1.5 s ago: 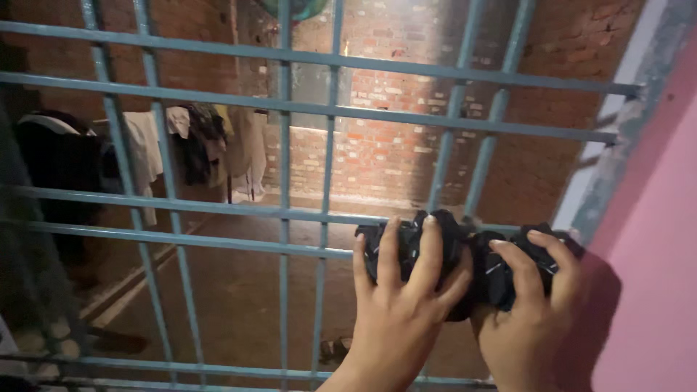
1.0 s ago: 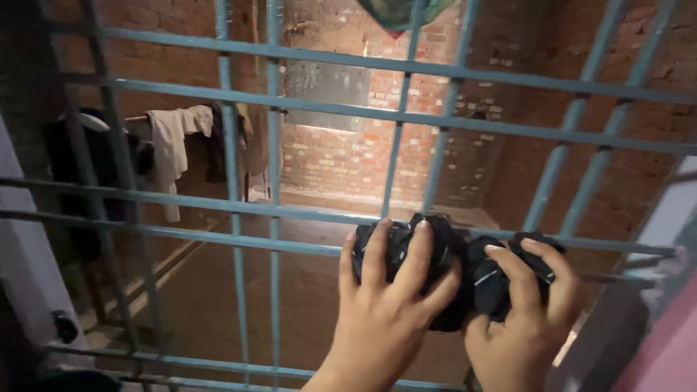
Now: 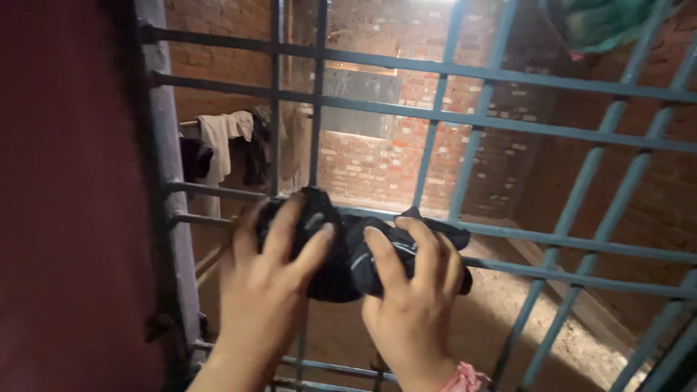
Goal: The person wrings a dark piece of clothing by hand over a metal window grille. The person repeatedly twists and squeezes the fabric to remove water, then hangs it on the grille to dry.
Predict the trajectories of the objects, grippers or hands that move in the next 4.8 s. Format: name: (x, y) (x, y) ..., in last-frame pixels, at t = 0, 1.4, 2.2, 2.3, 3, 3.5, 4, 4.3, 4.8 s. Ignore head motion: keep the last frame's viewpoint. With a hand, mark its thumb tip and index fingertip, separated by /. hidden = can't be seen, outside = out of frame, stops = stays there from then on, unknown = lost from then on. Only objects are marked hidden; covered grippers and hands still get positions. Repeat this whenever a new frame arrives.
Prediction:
dark cloth with thin white stripes: (351, 248) (342, 349) (359, 267) (354, 301) (360, 300) (359, 314) (359, 313) (364, 269) (351, 342)
left hand: (305, 260)/(329, 229) (301, 358)/(311, 318) (301, 281)/(320, 243) (308, 309)/(323, 281) (295, 311)/(311, 270) (301, 325)/(313, 292) (293, 316)/(312, 273) (299, 266)/(311, 234) (299, 343)/(309, 312)
right hand: (380, 282)/(370, 235) (377, 374)/(364, 339) (404, 306)/(392, 265) (397, 341)/(386, 299) (407, 330)/(394, 289) (400, 341)/(394, 306) (408, 348)/(396, 303) (408, 292)/(403, 255) (385, 373)/(379, 335)

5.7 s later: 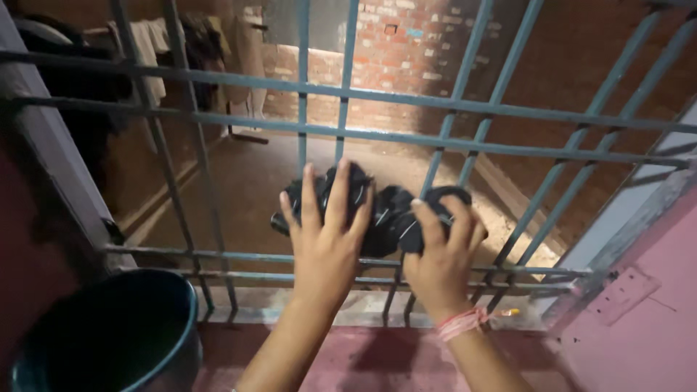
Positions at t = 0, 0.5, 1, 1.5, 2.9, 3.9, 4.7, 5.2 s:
dark cloth with thin white stripes: (376, 216) (377, 241) (382, 214) (373, 254) (372, 249) (366, 255) (367, 233) (364, 250)
left hand: (355, 224)/(369, 189) (346, 237)/(363, 208) (352, 212)/(359, 178) (360, 272)/(364, 256) (334, 260)/(361, 226) (328, 268)/(328, 228) (322, 235)/(326, 196) (319, 247)/(333, 214)
right hand: (418, 242)/(416, 207) (419, 263)/(410, 226) (414, 224)/(424, 187) (387, 272)/(407, 240) (393, 264)/(415, 233) (394, 271)/(416, 237) (402, 237)/(415, 215) (396, 253)/(403, 230)

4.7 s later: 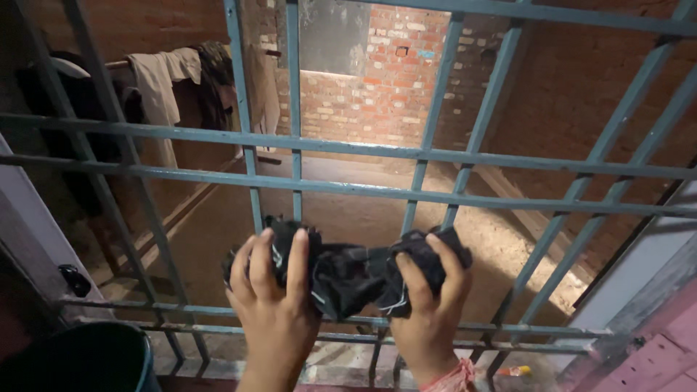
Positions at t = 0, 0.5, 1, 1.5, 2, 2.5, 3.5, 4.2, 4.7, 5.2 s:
dark cloth with thin white stripes: (348, 274) (347, 291) (348, 271) (355, 307) (484, 238) (444, 321) (447, 318) (456, 296) (466, 255) (447, 300)
left hand: (300, 274)/(301, 234) (298, 285)/(311, 251) (285, 270)/(304, 227) (305, 318)/(318, 277) (428, 230)/(464, 194) (411, 324)/(437, 295) (404, 327)/(438, 298) (387, 300)/(416, 266) (423, 259)/(446, 230) (402, 325)/(426, 297)
right hand: (390, 277)/(401, 256) (385, 294)/(390, 270) (390, 269)/(409, 237) (386, 312)/(395, 285) (479, 233)/(539, 200) (457, 326)/(478, 291) (480, 321)/(500, 293) (505, 317)/(511, 291) (499, 284)/(526, 230) (478, 325)/(488, 290)

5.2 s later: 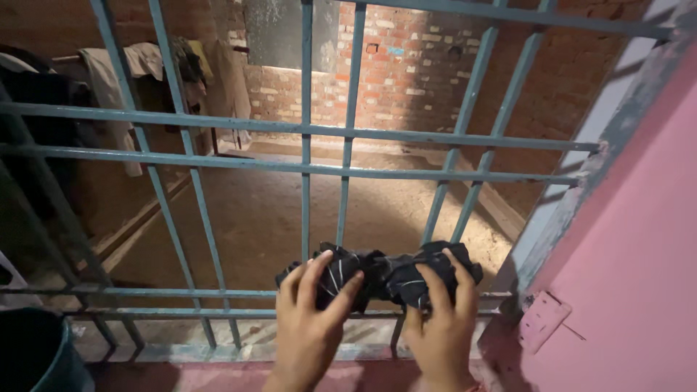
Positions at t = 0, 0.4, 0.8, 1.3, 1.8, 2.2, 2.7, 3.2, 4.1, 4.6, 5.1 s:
dark cloth with thin white stripes: (383, 278) (419, 205) (384, 276) (390, 255) (386, 241) (378, 284) (400, 204) (376, 277) (383, 274) (439, 297) (381, 307)
left hand: (339, 302)/(359, 274) (349, 239)/(365, 194) (341, 302)/(358, 281) (325, 273)/(340, 245) (336, 246)/(362, 231) (341, 320)/(347, 303) (348, 227)/(369, 193) (324, 308)/(348, 280) (334, 298)/(355, 274) (390, 330)/(409, 309) (351, 353)/(358, 329)
right hand: (415, 301)/(422, 267) (467, 224)/(500, 173) (403, 301)/(445, 258) (436, 272)/(452, 239) (430, 272)/(448, 230) (399, 303)/(430, 265) (428, 195)/(467, 169) (399, 282)/(425, 258) (407, 281)/(424, 264) (463, 311)/(488, 300) (414, 321)/(436, 301)

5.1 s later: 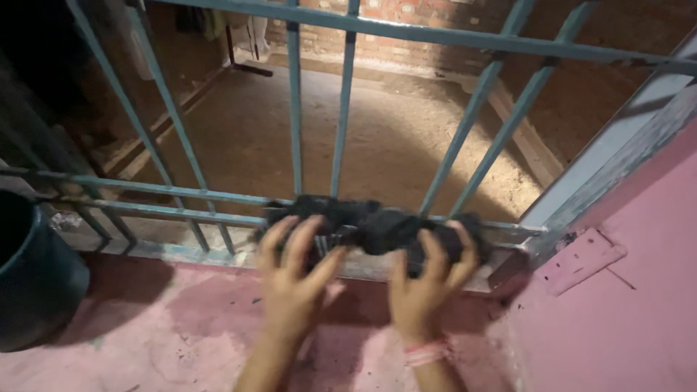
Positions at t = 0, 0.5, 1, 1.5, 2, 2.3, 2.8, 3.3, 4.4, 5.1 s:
dark cloth with thin white stripes: (370, 232) (443, 249) (376, 236) (344, 230) (408, 246) (367, 242) (383, 247) (450, 254) (372, 246) (446, 258)
left hand: (334, 272)/(342, 249) (397, 287)/(412, 260) (338, 269)/(352, 247) (295, 258)/(305, 234) (360, 281)/(377, 254) (320, 274)/(332, 252) (338, 271)/(345, 252) (426, 272)/(433, 252) (335, 255)/(336, 236) (417, 272)/(421, 260)
right hand: (403, 250)/(428, 232) (475, 261)/(501, 249) (399, 247)/(421, 229) (377, 244)/(397, 227) (441, 262)/(469, 251) (405, 257)/(428, 243) (418, 257)/(441, 244) (475, 271)/(508, 253) (411, 261)/(454, 236) (467, 261)/(501, 248)

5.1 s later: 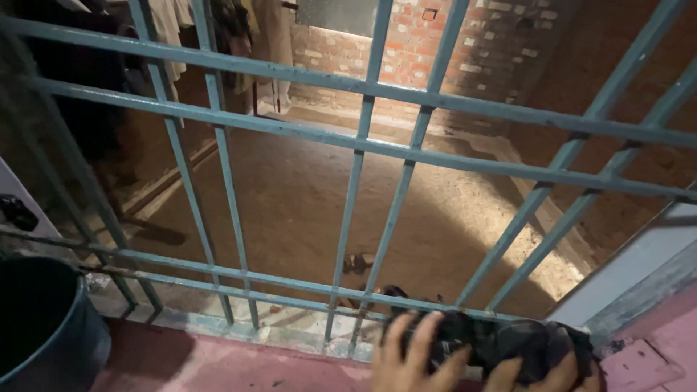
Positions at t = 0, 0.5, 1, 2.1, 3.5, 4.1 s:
dark cloth with thin white stripes: (488, 343) (397, 336) (390, 332) (456, 342) (416, 335) (278, 313)
left hand: (457, 359)/(463, 346) (369, 350)/(368, 332) (339, 335)/(342, 322) (415, 353)/(428, 342) (381, 334)/(381, 316) (234, 308)/(218, 274)
right hand: (509, 345)/(548, 335) (406, 336)/(430, 319) (420, 341)/(439, 326) (499, 350)/(511, 350) (468, 333)/(481, 332) (315, 330)/(314, 308)

